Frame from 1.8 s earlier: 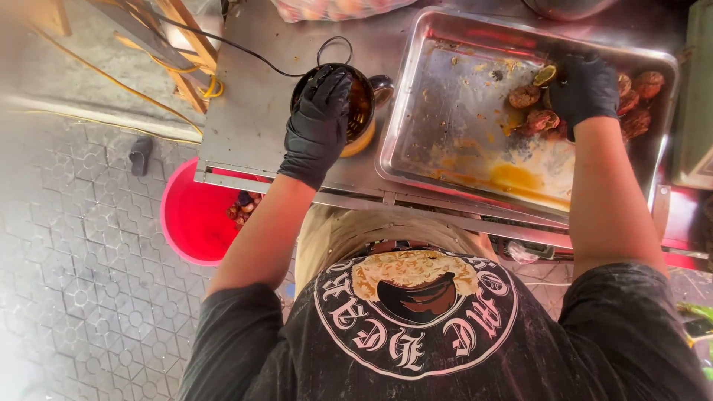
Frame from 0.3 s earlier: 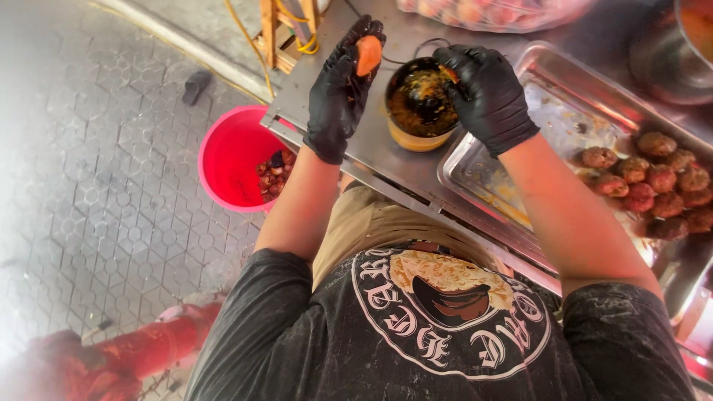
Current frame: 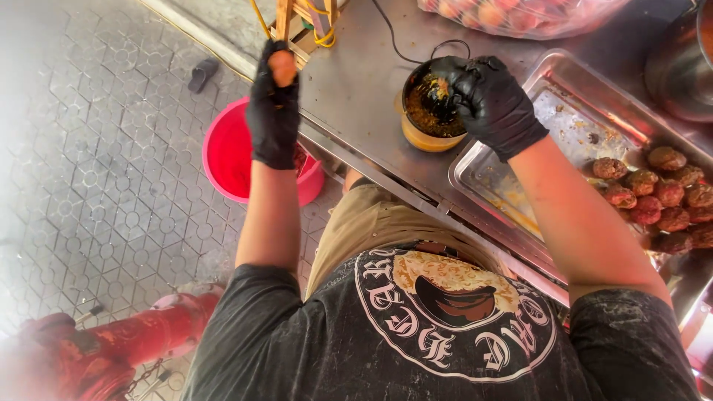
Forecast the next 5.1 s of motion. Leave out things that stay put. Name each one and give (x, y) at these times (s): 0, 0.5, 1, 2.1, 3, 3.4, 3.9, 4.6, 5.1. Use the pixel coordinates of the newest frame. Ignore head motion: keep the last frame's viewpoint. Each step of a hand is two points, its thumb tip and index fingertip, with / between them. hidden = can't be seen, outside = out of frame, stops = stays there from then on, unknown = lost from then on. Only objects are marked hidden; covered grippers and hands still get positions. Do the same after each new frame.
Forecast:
reddish-brown cut passion fruit: (608, 168) (608, 168) (608, 168) (608, 168) (608, 168) (611, 147) (538, 67) (461, 40) (465, 37)
left hand: (262, 70)/(267, 43) (229, 101)/(243, 91) (365, 72)/(360, 39) (418, 92)/(425, 60) (358, 42)/(347, 4) (257, 122)/(233, 99) (477, 75)/(491, 26) (439, 51)/(442, 25) (425, 39)/(435, 10)
right hand: (457, 97)/(438, 64) (457, 102)/(444, 77) (458, 103)/(444, 81) (449, 95)/(444, 76) (547, 33)/(510, 30) (592, 166)/(603, 129) (516, 88)/(547, 48) (479, 51)/(481, 34) (495, 45)/(494, 25)

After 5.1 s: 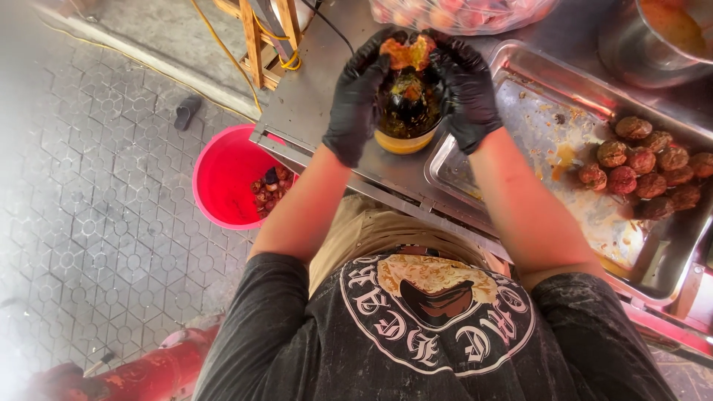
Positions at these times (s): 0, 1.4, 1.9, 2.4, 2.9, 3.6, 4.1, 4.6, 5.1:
reddish-brown cut passion fruit: (407, 52) (422, 90) (411, 102) (406, 99) (411, 100) (412, 99) (413, 99) (410, 100) (383, 100)
left hand: (375, 56)/(381, 29) (397, 98)/(413, 72) (390, 108)/(408, 83) (399, 115)/(401, 73) (396, 114)/(409, 87) (394, 118)/(409, 99) (400, 114)/(408, 96) (391, 115)/(403, 92) (372, 107)/(378, 85)
right hand: (440, 54)/(437, 36) (436, 106)/(429, 74) (427, 110)/(417, 83) (422, 113)/(415, 83) (425, 109)/(414, 79) (421, 112)/(415, 85) (421, 106)/(415, 82) (423, 106)/(415, 81) (407, 106)/(386, 78)

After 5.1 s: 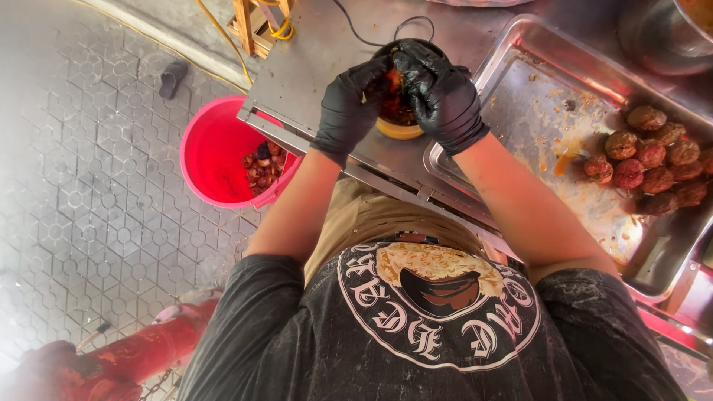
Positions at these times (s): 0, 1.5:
left hand: (378, 87)/(385, 63) (386, 103)/(389, 68)

